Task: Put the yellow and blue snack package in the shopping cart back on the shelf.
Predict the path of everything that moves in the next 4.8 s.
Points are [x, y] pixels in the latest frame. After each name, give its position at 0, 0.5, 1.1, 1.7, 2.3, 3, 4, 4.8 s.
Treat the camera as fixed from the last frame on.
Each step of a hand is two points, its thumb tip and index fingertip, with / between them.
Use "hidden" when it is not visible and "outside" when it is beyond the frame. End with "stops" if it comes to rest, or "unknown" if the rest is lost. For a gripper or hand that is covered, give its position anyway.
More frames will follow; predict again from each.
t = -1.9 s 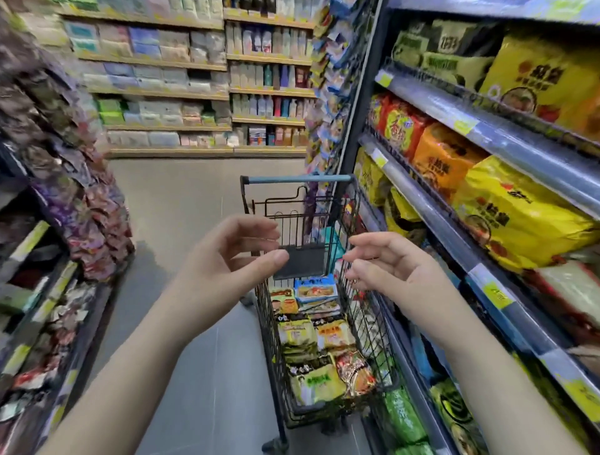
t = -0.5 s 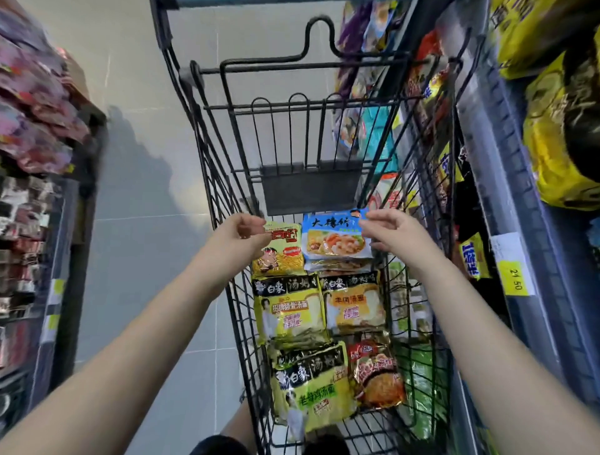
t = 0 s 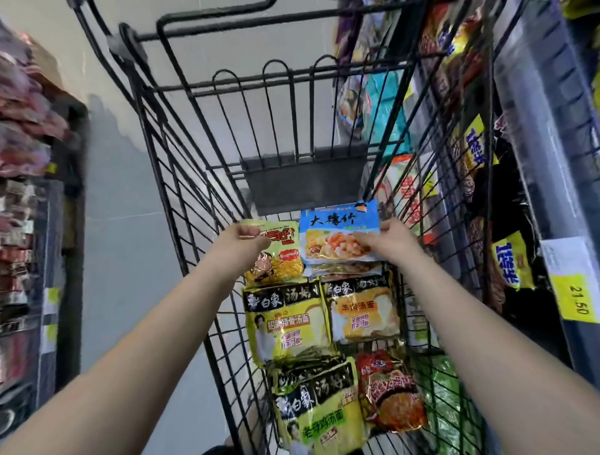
yellow crispy noodle snack packet: [275, 251] [272, 251] [273, 250] [269, 249] [271, 246] [267, 249] [128, 128] hidden
blue shrimp noodle packet: [339, 233] [337, 235] [351, 230] [361, 233] [381, 237] [375, 234] outside hidden
left hand: [267, 239]/[260, 235] [270, 241]/[260, 238] [265, 242]/[260, 241] [264, 241]/[256, 243] [279, 263]/[250, 234] [272, 262]/[248, 251] unknown
right hand: [353, 233]/[373, 233] [346, 242]/[368, 232] [368, 229]/[364, 226] [389, 234]/[382, 220] [413, 243]/[406, 226] [409, 240]/[401, 225] unknown

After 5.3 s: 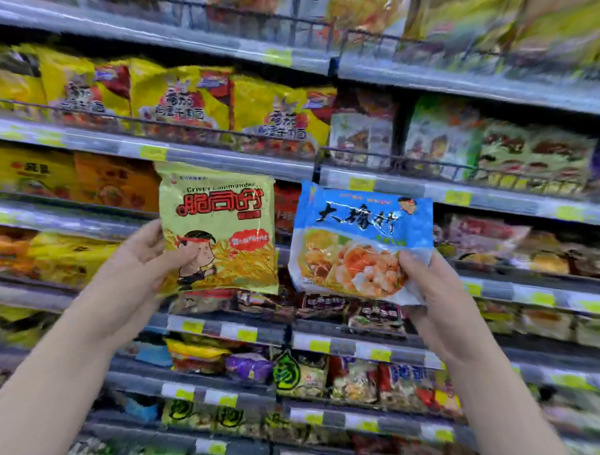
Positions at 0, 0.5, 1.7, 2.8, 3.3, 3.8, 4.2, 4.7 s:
yellow crispy noodle snack packet: [218, 231] [472, 232] [556, 157] [581, 159] [563, 159] [565, 162] [577, 162] [582, 161]
blue shrimp noodle packet: [362, 244] outside outside outside outside outside outside outside
left hand: [201, 251]/[202, 219] [478, 250]/[464, 217] [563, 172]/[544, 157] outside/[555, 154] [578, 172]/[535, 144] [584, 175]/[543, 150] [597, 169]/[553, 140] outside
right hand: [401, 255]/[386, 236] outside outside outside outside outside outside outside

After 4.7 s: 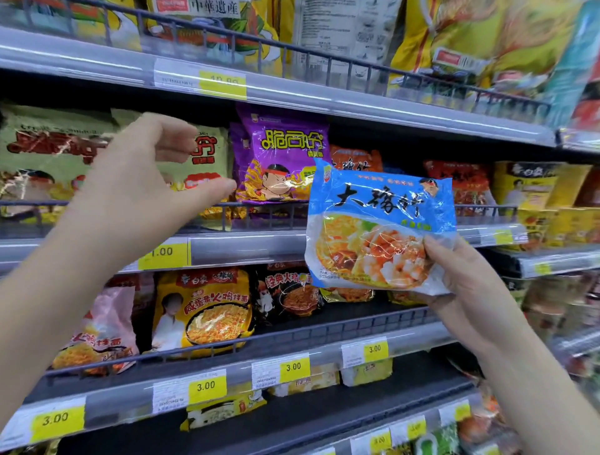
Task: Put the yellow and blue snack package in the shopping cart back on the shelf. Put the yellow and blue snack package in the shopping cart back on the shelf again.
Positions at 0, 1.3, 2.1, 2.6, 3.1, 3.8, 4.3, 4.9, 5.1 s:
blue shrimp noodle packet: [382, 228] [545, 232] [436, 173] [422, 177] [415, 180] [420, 181] [428, 182] [514, 170] [514, 170]
left hand: [239, 182]/[200, 137] [541, 247]/[499, 223] [412, 175]/[399, 170] [406, 185]/[371, 158] [398, 193]/[369, 158] [394, 198]/[374, 161] [406, 188]/[385, 164] [449, 186]/[437, 171] [437, 213]/[420, 195]
right hand: [423, 239]/[399, 225] [540, 242]/[520, 227] [436, 174]/[438, 175] [419, 184]/[432, 185] [416, 181]/[422, 181] [424, 183]/[431, 187] [440, 175]/[439, 169] [467, 187]/[462, 181] [446, 214]/[439, 204]

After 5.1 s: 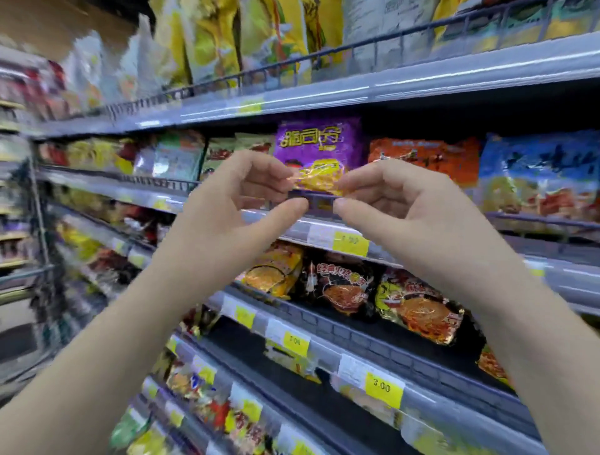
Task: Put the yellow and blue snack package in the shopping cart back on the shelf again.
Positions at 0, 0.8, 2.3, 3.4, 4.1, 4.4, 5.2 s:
left hand: [307, 202]/[291, 181] outside outside outside outside outside outside
right hand: [338, 206]/[336, 194] outside outside outside [14, 358]/[32, 356] [15, 367]/[38, 361] [22, 360]/[27, 361]

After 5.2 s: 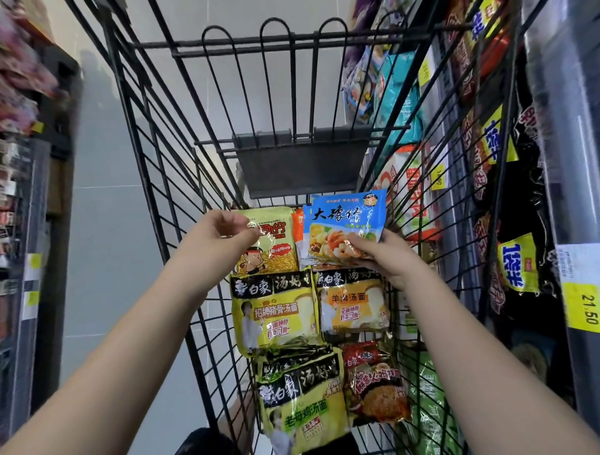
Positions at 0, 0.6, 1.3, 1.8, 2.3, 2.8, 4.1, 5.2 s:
yellow crispy noodle snack packet: [266, 240] [264, 239] [264, 240] [265, 239] [269, 234] [272, 227] hidden hidden
blue shrimp noodle packet: [346, 227] [372, 230] [394, 240] [400, 241] [406, 232] [410, 235] hidden hidden
left hand: [256, 228]/[248, 224] [258, 241]/[242, 233] [271, 268]/[246, 235] [271, 263]/[243, 229] [274, 252]/[251, 221] [267, 240]/[247, 190] unknown
right hand: [348, 240]/[352, 233] [393, 256]/[386, 233] [427, 279]/[409, 246] [432, 276]/[415, 244] [435, 267]/[425, 235] [441, 274]/[433, 240] unknown

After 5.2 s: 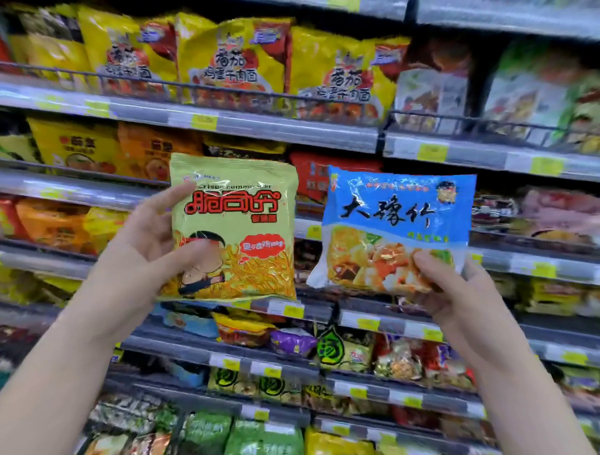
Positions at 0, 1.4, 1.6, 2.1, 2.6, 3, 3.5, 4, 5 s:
yellow crispy noodle snack packet: [232, 228] outside outside outside outside outside outside stops
blue shrimp noodle packet: [394, 235] outside outside outside outside outside outside outside outside
left hand: [204, 251]/[197, 184] outside outside outside outside outside outside outside outside
right hand: [419, 262]/[406, 249] outside outside outside outside outside outside outside outside

